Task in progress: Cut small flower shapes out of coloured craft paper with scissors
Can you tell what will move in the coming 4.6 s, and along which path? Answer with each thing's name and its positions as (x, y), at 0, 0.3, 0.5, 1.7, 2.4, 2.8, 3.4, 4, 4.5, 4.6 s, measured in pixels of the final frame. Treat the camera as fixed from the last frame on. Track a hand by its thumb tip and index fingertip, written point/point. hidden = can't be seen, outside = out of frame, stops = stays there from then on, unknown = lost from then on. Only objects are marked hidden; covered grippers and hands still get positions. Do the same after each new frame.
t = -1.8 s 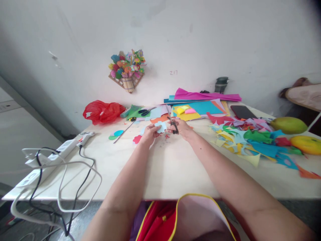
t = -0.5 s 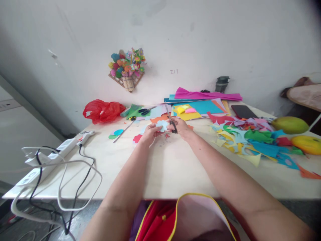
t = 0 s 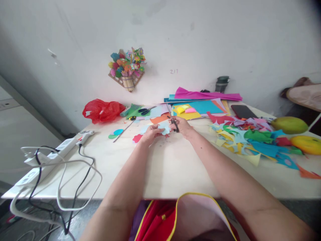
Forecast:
black-handled scissors: (173, 120) (171, 119) (170, 118) (169, 127) stops
light blue paper flower: (164, 127) (163, 127) (163, 127) (157, 121) stops
left hand: (165, 129)/(163, 129) (160, 120)/(162, 124) (164, 127)/(163, 126) (161, 124)/(159, 123) stops
right hand: (167, 126)/(170, 121) (167, 127)/(169, 121) (166, 127)/(168, 121) (165, 132)/(170, 133) (164, 131)/(168, 132) (164, 131)/(168, 132) (163, 131)/(168, 132) (164, 133)/(168, 132) stops

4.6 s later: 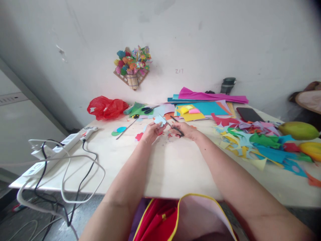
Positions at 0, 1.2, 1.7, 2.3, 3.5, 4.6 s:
light blue paper flower: (160, 121) (160, 121) (160, 121) (161, 123) (165, 126) (164, 125)

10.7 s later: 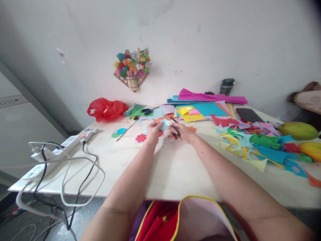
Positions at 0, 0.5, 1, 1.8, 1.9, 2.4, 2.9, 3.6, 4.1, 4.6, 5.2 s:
black-handled scissors: (173, 126) (172, 126) (176, 122) (179, 117) (179, 117) (181, 117) (178, 118) (176, 121) (173, 123) (171, 126) (171, 127)
left hand: (165, 121)/(160, 125) (165, 121)/(160, 125) (166, 123)/(162, 126) (171, 133)/(171, 127) (170, 130)/(169, 127) (168, 126)/(164, 126) (169, 128)/(166, 129) (169, 127)/(167, 127) (165, 124)/(162, 126) stops
right hand: (165, 128)/(169, 131) (164, 129)/(170, 131) (168, 128)/(172, 124) (173, 124)/(175, 119) (172, 123)/(175, 119) (172, 119)/(177, 119) (171, 125)/(175, 120) (170, 128)/(172, 124) (168, 127)/(172, 130) (167, 130)/(170, 133) (166, 130)/(170, 133)

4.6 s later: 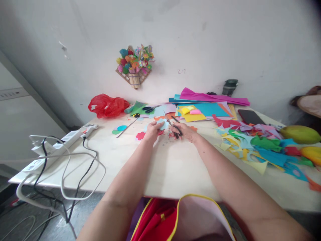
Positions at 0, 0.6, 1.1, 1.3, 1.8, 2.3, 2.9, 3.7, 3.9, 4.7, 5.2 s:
black-handled scissors: (172, 125) (172, 126) (172, 126) (172, 126) (172, 126) (175, 122) (176, 120) (176, 121) (175, 122) (174, 126) (174, 126)
light blue paper flower: (163, 125) (164, 125) (164, 125) (164, 125) (163, 124) (164, 125) (169, 131) (164, 124) stops
left hand: (165, 122)/(163, 123) (166, 122)/(162, 124) (166, 122)/(162, 124) (165, 123)/(162, 124) (165, 123)/(162, 124) (166, 124)/(163, 124) (172, 131)/(169, 131) (168, 125)/(166, 123) (167, 124)/(166, 122) stops
right hand: (168, 128)/(171, 132) (167, 128)/(171, 131) (166, 129)/(170, 132) (166, 130)/(169, 132) (166, 130)/(170, 131) (169, 130)/(172, 127) (172, 128)/(173, 122) (170, 129)/(173, 125) (169, 129)/(172, 129) (169, 130)/(173, 133) (169, 132)/(173, 133)

